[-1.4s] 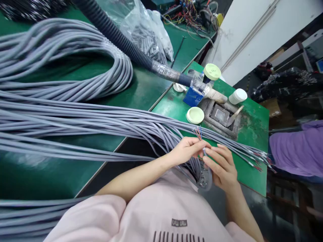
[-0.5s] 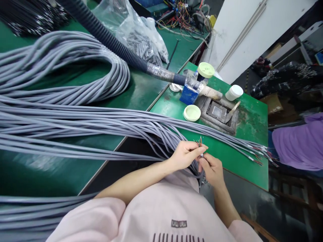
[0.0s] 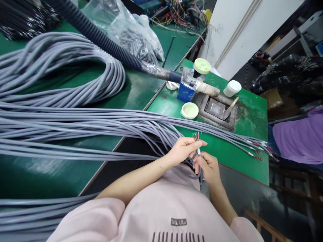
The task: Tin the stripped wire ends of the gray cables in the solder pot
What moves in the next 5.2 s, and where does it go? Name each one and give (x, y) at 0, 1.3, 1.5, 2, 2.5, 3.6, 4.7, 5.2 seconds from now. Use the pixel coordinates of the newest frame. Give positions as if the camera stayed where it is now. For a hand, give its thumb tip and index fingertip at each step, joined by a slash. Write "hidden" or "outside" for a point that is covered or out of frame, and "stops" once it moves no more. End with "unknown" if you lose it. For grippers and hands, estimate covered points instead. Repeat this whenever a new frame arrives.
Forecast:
gray cable with stripped wire ends: (199, 156) (200, 156) (201, 157) (198, 156) (196, 157) (200, 154) (200, 154) (210, 155)
left hand: (204, 142)/(205, 148) (200, 138)/(194, 144) (195, 135)/(192, 134) (198, 139)/(197, 138) (197, 136)/(194, 136) (197, 140)/(195, 141) (199, 139)/(196, 141) (207, 142)/(204, 142)
right hand: (197, 157)/(195, 164) (200, 150)/(194, 160) (201, 149)/(195, 158) (198, 147)/(193, 156) (195, 147)/(190, 155) (197, 142)/(199, 142) (198, 140)/(200, 140) (209, 133)/(211, 135)

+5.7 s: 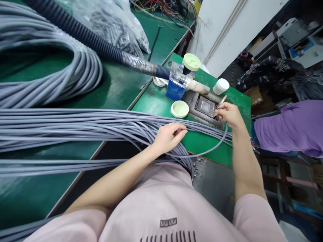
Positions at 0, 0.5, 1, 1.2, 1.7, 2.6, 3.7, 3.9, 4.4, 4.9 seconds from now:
gray cable with stripped wire ends: (220, 143) (218, 137) (217, 135) (217, 135) (217, 135) (218, 141) (210, 149) (205, 151) stops
left hand: (185, 132)/(186, 131) (186, 132)/(187, 132) (186, 131)/(186, 132) (186, 131)/(187, 132) (186, 131)/(187, 132) (186, 132)/(187, 132) (195, 135)/(193, 134) (199, 133)/(197, 130) (197, 130)/(195, 130) (198, 129)/(195, 129)
right hand: (215, 112)/(220, 110) (210, 108)/(214, 107) (210, 109)/(212, 107) (209, 110)/(212, 107) (209, 110)/(212, 107) (210, 115)/(214, 115) (204, 123)/(208, 123) (200, 124)/(205, 124) (198, 125)/(203, 126) (199, 126)/(203, 127)

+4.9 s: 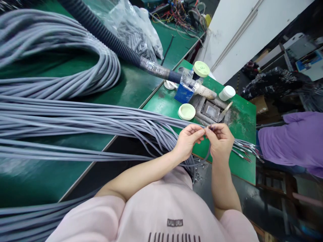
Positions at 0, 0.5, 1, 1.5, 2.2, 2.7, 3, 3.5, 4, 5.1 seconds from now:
gray cable with stripped wire ends: (208, 153) (207, 151) (205, 148) (204, 149) (203, 147) (204, 135) (203, 133) (208, 133) (218, 137) (217, 143)
left hand: (205, 131)/(201, 131) (206, 131)/(203, 131) (207, 131)/(204, 131) (205, 129)/(202, 130) (200, 126)/(198, 127) (185, 130)/(186, 130) (184, 133)/(187, 133) stops
right hand: (206, 128)/(209, 129) (208, 128)/(212, 126) (209, 129)/(210, 123) (203, 132)/(203, 133) (203, 124)/(203, 127) (194, 108)/(197, 113) (189, 109)/(192, 112) (200, 107)/(202, 110) (217, 111)/(219, 114) (215, 122)/(214, 129)

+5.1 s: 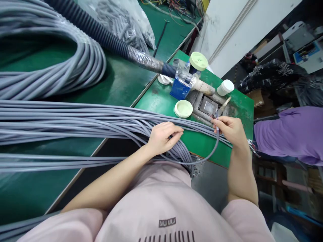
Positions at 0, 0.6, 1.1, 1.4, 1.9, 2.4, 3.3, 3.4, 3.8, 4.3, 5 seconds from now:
gray cable with stripped wire ends: (217, 144) (217, 154) (199, 186) stops
gray cable with stripped wire ends: hidden hidden hidden hidden (235, 173) (195, 161) (196, 155) (196, 155) (197, 154) (196, 156) (192, 163)
left hand: (181, 134)/(183, 133) (182, 134)/(183, 133) (191, 136)/(193, 131) (196, 128)/(195, 128) (200, 163)/(200, 159) (200, 153)/(192, 159) (193, 138)/(188, 138) (193, 137)/(188, 138) (193, 145)/(191, 144) (193, 138)/(189, 137) (187, 148)/(185, 150)
right hand: (214, 121)/(213, 127) (213, 132)/(213, 138) (232, 185)/(232, 186) (198, 173)/(193, 168) (251, 167)/(248, 156) (191, 167)/(188, 167) (194, 157)/(187, 159) (194, 157)/(187, 159) (196, 157)/(188, 158) (194, 158)/(187, 159) (191, 165)/(183, 168)

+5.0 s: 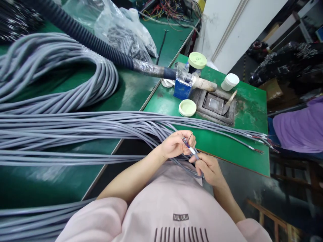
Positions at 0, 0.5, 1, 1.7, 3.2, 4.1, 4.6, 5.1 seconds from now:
gray cable with stripped wire ends: (197, 157) (199, 153) (199, 152) (199, 153) (204, 160) (203, 151) (200, 145) (209, 134)
left hand: (189, 142)/(188, 145) (193, 143)/(188, 142) (191, 140)/(186, 143) (190, 145)/(190, 147) (200, 144)/(199, 141) (197, 131)/(198, 135) (196, 126)/(194, 129) (184, 128)/(187, 125)
right hand: (197, 160)/(189, 163) (198, 155)/(192, 156) (198, 154)/(191, 157) (198, 154)/(191, 158) (199, 145)/(199, 142) (201, 131)/(200, 135) (198, 124)/(198, 128) (192, 104)/(195, 108)

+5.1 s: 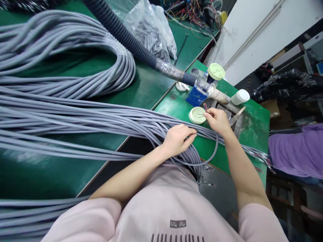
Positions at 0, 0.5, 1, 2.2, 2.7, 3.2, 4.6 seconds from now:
gray cable with stripped wire ends: (217, 147) (215, 144) (234, 145) (231, 141) (235, 145) (222, 158) (214, 163)
left hand: (196, 137)/(198, 134) (196, 139)/(198, 137) (191, 132)/(193, 130) (191, 132)/(193, 130) (191, 132)/(193, 130) (208, 144)/(206, 133) (216, 151)/(216, 151)
right hand: (204, 113)/(207, 118) (202, 113)/(203, 117) (234, 114)/(238, 119) (228, 116)/(230, 119) (232, 115)/(236, 120) (217, 133)/(218, 140) (212, 140)/(210, 139)

